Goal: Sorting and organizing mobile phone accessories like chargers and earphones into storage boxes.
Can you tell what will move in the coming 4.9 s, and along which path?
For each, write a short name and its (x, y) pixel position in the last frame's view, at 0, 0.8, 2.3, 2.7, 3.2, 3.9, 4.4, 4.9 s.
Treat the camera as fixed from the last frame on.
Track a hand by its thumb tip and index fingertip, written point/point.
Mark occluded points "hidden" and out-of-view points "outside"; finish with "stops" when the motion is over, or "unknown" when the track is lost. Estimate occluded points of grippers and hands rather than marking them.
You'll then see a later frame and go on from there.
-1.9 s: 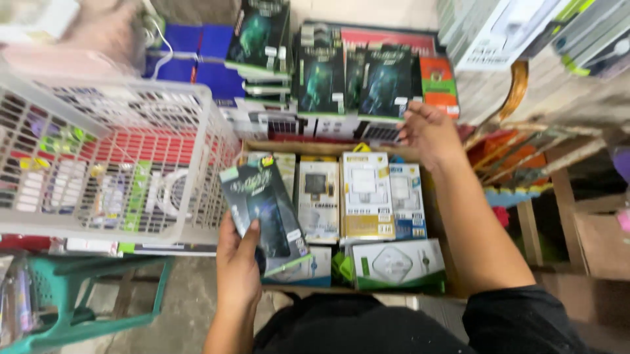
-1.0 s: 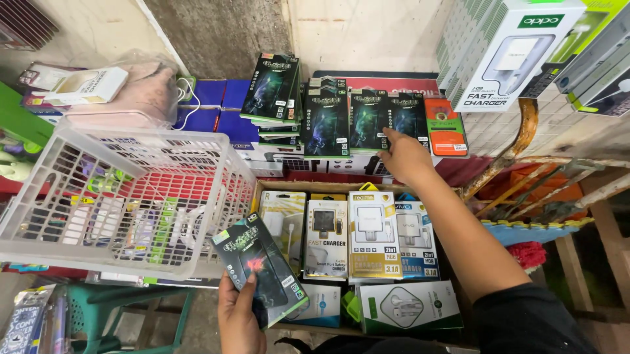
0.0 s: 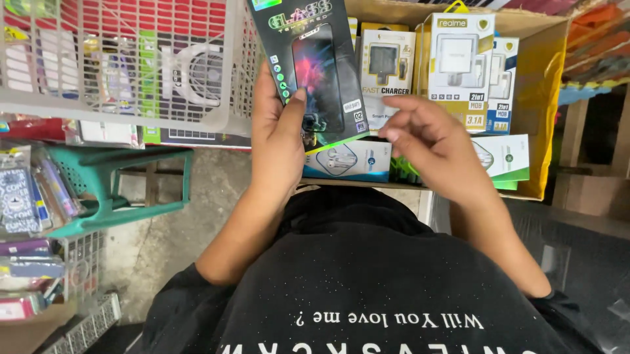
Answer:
black tempered glass pack: (313, 74) outside outside stops
black tempered glass pack: outside outside outside outside outside outside (418, 28) (402, 62)
left hand: (303, 94)/(284, 49) (339, 89)/(330, 41) outside outside outside outside outside (373, 45)/(378, 33)
right hand: (393, 135)/(387, 102) outside outside outside outside outside (435, 61)/(451, 28) (459, 90)/(435, 90)

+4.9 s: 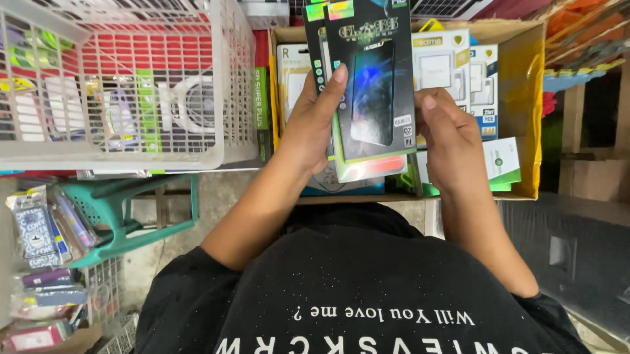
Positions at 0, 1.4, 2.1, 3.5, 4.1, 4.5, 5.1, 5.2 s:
black tempered glass pack: (372, 81) outside outside outside stops
orange and green screen protector pack: hidden (373, 113) (373, 115) (345, 95) (330, 83) (335, 85) outside outside
black tempered glass pack: hidden (334, 19) (327, 39) (286, 36) (267, 49) (266, 48) (290, 68) (284, 73)
left hand: (339, 70)/(347, 56) (341, 73)/(350, 60) (338, 84)/(345, 79) (309, 67)/(309, 53) (287, 58)/(291, 45) (286, 61)/(289, 40) (280, 82)/(271, 51) (278, 85)/(270, 57)
right hand: (428, 102)/(407, 103) outside outside (378, 150)/(379, 106) (372, 166)/(372, 110) (380, 156)/(375, 110) (453, 83)/(452, 38) (482, 56)/(478, 14)

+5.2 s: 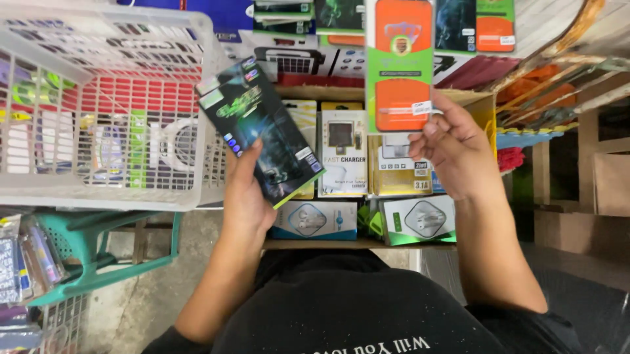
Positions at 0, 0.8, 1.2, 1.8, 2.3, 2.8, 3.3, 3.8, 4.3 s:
orange and green screen protector pack: (402, 64) outside outside outside stops
black tempered glass pack: (264, 133) (267, 138) (269, 142) (288, 135) (324, 124) (310, 130) (290, 140) (283, 138) (397, 65)
black tempered glass pack: hidden hidden hidden hidden (272, 107) (260, 112) (237, 123) (226, 114) (278, 137)
left hand: (257, 143)/(253, 119) (263, 146)/(256, 122) (264, 146)/(259, 129) (271, 141)/(271, 120) (311, 133)/(293, 106) (299, 148)/(288, 124) (276, 151)/(266, 127) (273, 148)/(260, 120) (267, 155)/(272, 127)
right hand: (430, 126)/(426, 93) (512, 41)/(508, 26) (493, 39)/(490, 29) (519, 36)/(519, 24) (442, 139)/(428, 120) (364, 181)/(355, 160) (349, 188)/(338, 169) (339, 193)/(331, 161) (434, 120)/(423, 97)

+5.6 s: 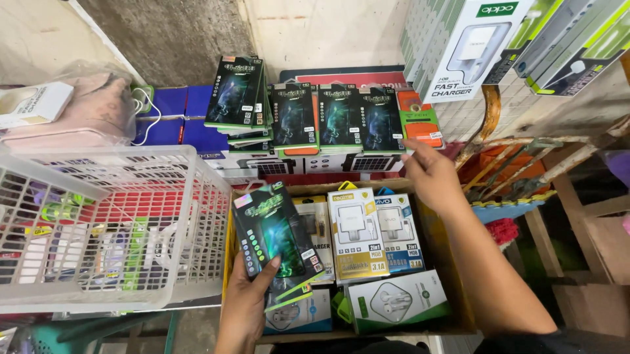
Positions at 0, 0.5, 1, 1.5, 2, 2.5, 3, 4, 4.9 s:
black tempered glass pack: (281, 241) (298, 222) (287, 234) (279, 237) (306, 186) (365, 112) (355, 114) (339, 116) (339, 126)
black tempered glass pack: (246, 246) (261, 227) (251, 236) (243, 236) (255, 251) (232, 263) (241, 261) (241, 257) (248, 250)
left hand: (272, 260)/(267, 245) (296, 253)/(285, 234) (267, 252)/(271, 239) (254, 252)/(263, 239) (245, 261)/(250, 242) (225, 273)/(227, 254) (233, 269)/(235, 253) (234, 266)/(237, 248) (241, 264)/(240, 238)
right hand: (403, 160)/(401, 145) (334, 270)/(333, 237) (325, 274)/(310, 257) (314, 283)/(308, 259) (337, 229)/(328, 205) (388, 130)/(380, 119) (377, 129)/(378, 116) (360, 138)/(367, 124) (290, 181)/(280, 150)

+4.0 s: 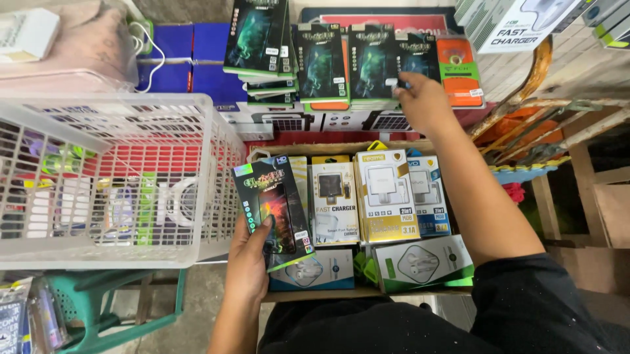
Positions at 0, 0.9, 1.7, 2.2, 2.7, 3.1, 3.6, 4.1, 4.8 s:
black tempered glass pack: (274, 212) (282, 205) (254, 210) (269, 197) (285, 195) (301, 192) (397, 151) (410, 72) (387, 55)
black tempered glass pack: (321, 63) (321, 63) (313, 75) (322, 76) (331, 77) (338, 78) stops
left hand: (268, 221)/(269, 203) (276, 219)/(273, 193) (243, 220)/(244, 196) (258, 213)/(258, 194) (275, 212)/(276, 195) (295, 209)/(276, 177) (378, 219)/(370, 184) (386, 166)/(375, 136) (325, 110)/(326, 108)
right hand: (396, 90)/(403, 74) (323, 135)/(316, 99) (317, 127)/(304, 99) (313, 220)/(300, 203) (326, 236)/(316, 204) (347, 235)/(337, 196) (432, 189)/(422, 158) (440, 110)/(437, 85) (408, 83)/(412, 63)

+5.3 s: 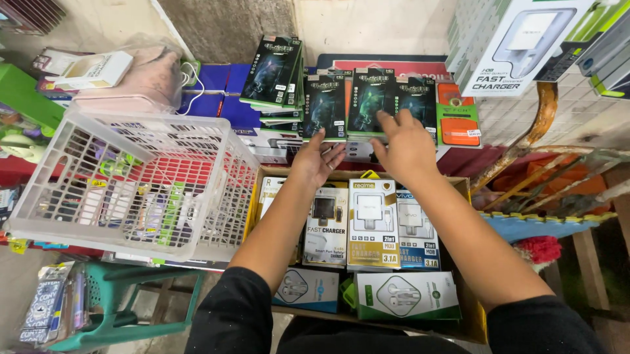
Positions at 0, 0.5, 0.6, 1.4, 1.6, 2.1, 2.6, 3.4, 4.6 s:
black tempered glass pack: (325, 108) (322, 127) (321, 136) (309, 169) (304, 169) (278, 188) (253, 222) (236, 229) (414, 191)
bunch of orange and black screen protector packs: hidden (347, 125) (346, 130) (338, 152) (334, 156) (324, 172) (255, 209) (232, 207) (321, 250)
left hand: (322, 129)/(330, 133) (318, 151)/(323, 150) (316, 158)/(323, 158) (314, 195)/(315, 190) (307, 187)/(313, 184) (283, 210)/(289, 196) (246, 233)/(267, 221) (241, 231)/(247, 211) (301, 249)/(306, 230)
right hand: (377, 140)/(384, 113) (367, 156)/(368, 127) (361, 162)/(363, 135) (328, 175)/(344, 151) (325, 178)/(341, 155) (304, 198)/(323, 159) (290, 238)/(294, 210) (283, 276)/(291, 264) (451, 229)/(438, 216)

